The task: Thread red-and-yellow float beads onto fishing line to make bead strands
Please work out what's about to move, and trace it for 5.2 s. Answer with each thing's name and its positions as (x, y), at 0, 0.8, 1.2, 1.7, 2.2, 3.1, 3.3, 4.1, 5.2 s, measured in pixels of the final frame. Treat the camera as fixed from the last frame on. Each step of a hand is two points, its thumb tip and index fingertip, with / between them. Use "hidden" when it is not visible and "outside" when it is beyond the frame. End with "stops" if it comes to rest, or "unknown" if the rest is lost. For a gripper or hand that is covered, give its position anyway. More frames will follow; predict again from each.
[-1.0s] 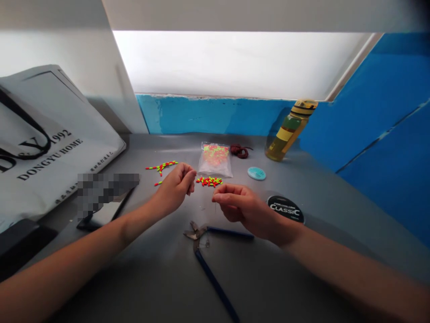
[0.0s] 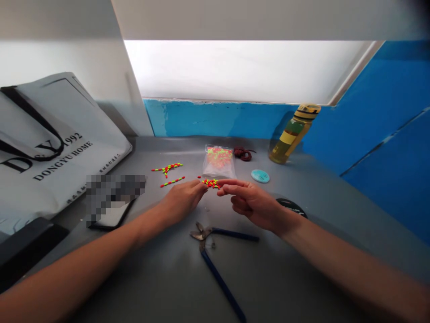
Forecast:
blue-handled pliers: (204, 241) (204, 241) (204, 241) (204, 241) (212, 251) (194, 253) stops
thin clear fishing line: (218, 190) (241, 166) (250, 160) (241, 170) (240, 171) (221, 185) (224, 187) (217, 191) (226, 199)
left hand: (206, 191)/(209, 190) (204, 194)/(201, 202) (212, 204)/(212, 211) (205, 202)/(205, 208) (223, 236)/(235, 235) (224, 183)/(223, 184) (226, 187)/(224, 191) (214, 173)/(214, 178) (213, 170)/(211, 175)
right hand: (223, 188)/(214, 183) (243, 159)/(245, 163) (251, 157)/(251, 159) (244, 162)/(244, 164) (240, 168)/(239, 167) (221, 187)/(225, 180) (220, 190)/(221, 176) (217, 206)/(220, 208) (237, 237)/(241, 235)

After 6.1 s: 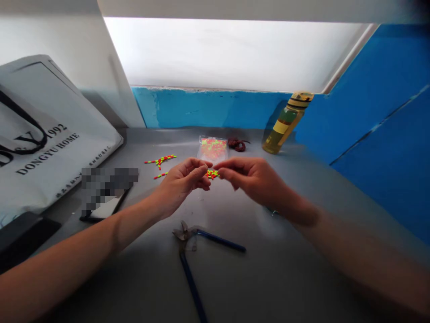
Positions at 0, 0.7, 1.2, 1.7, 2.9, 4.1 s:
thin clear fishing line: (212, 169) (214, 173) (212, 169) (210, 178) (208, 181) (208, 187)
left hand: (208, 168)/(208, 171) (217, 182)/(216, 180) (192, 178)/(203, 172) (197, 183)/(202, 180) (205, 181)/(204, 183) (207, 182)/(207, 182)
right hand: (218, 169)/(215, 175) (215, 171)/(213, 175) (220, 168)/(225, 174) (216, 175)/(220, 181) (213, 180)/(214, 185) (210, 189)/(210, 194)

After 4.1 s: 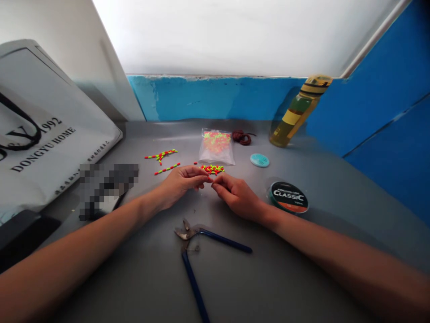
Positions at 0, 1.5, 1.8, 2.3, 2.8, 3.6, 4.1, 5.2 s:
blue-handled pliers: (190, 240) (192, 243) (200, 232) (201, 203) stops
thin clear fishing line: (211, 183) (214, 181) (214, 179) (217, 175) (213, 179) (210, 173) stops
left hand: (210, 179)/(210, 178) (203, 238)/(210, 232) (208, 224)/(212, 227) (217, 178)/(211, 163) (213, 175)/(212, 173) (205, 166)/(203, 166) (208, 169)/(208, 167) (209, 170)/(209, 168)
right hand: (214, 186)/(214, 190) (215, 181)/(215, 184) (214, 179)/(215, 183) (216, 175)/(216, 179) (212, 180)/(209, 184) (212, 176)/(213, 181) stops

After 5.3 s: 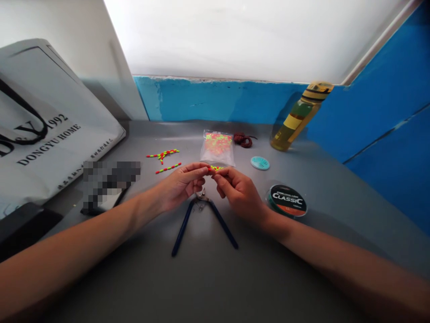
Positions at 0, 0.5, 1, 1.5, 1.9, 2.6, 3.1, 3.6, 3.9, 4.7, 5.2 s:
red float bead: (210, 171) (209, 172) (209, 173) (210, 173) (210, 173) (210, 185) (207, 190) (208, 192) (207, 192) (207, 194) (206, 196)
thin clear fishing line: (212, 175) (211, 176) (211, 176) (210, 177) (210, 177) (207, 188) (207, 193) (208, 194) (207, 195) stops
left hand: (209, 170)/(210, 169) (210, 171)/(210, 168) (209, 171)/(211, 169) (211, 173)/(211, 171) (211, 173)/(211, 172) (211, 185)/(210, 186) (208, 190)/(206, 190) (209, 191)/(205, 192) (210, 193)/(204, 193) (208, 196)/(205, 195) (207, 200)/(201, 201)
right hand: (215, 177)/(213, 181) (215, 177)/(212, 182) (213, 177)/(212, 182) (212, 178)/(210, 183) (210, 176)/(209, 182) (205, 190)/(206, 196) (209, 199)/(206, 200) stops

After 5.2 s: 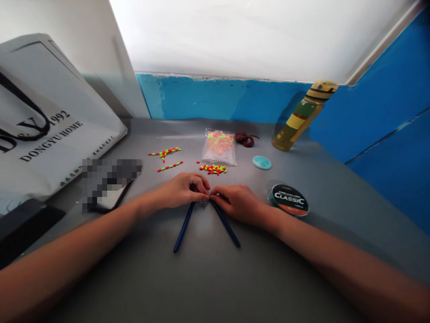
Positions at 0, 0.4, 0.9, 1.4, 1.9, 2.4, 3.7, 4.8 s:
blue-handled pliers: (203, 200) (203, 200) (203, 200) (201, 201) (194, 231) (252, 145) (220, 179) (221, 175)
thin clear fishing line: (209, 196) (209, 196) (206, 185) hidden hidden hidden hidden hidden
left hand: (209, 198)/(203, 199) (210, 197)/(206, 196) (205, 176)/(203, 176) (204, 172)/(200, 172) (204, 172)/(200, 170) (204, 175)/(201, 175) (203, 178)/(198, 176) (205, 172)/(205, 178)
right hand: (214, 198)/(210, 200) (213, 198)/(210, 199) (212, 193)/(206, 196) (216, 213)/(222, 210) (223, 229)/(228, 223) (244, 154)/(248, 162) (225, 188)/(219, 179) (221, 178)/(216, 179)

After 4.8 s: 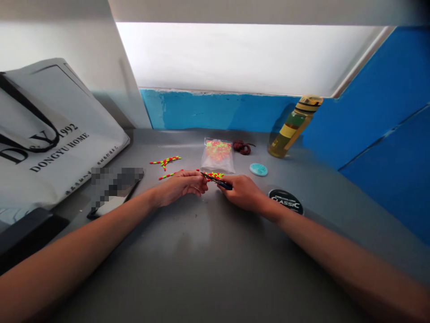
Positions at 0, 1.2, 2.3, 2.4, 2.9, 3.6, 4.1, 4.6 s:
blue-handled pliers: (220, 182) (227, 169) (230, 168) (230, 168) (229, 168) (227, 169) stops
left hand: (205, 180)/(205, 186) (228, 219)/(233, 217) (227, 226)/(224, 218) (227, 226)/(222, 217) (230, 232)/(219, 214) (201, 181)/(205, 174) (202, 182)/(204, 177) (204, 184)/(207, 179)
right hand: (220, 185)/(216, 186) (223, 175)/(229, 183) (223, 179)/(224, 177) (224, 179)/(224, 177) (224, 179)/(223, 177) (223, 179)/(224, 181) stops

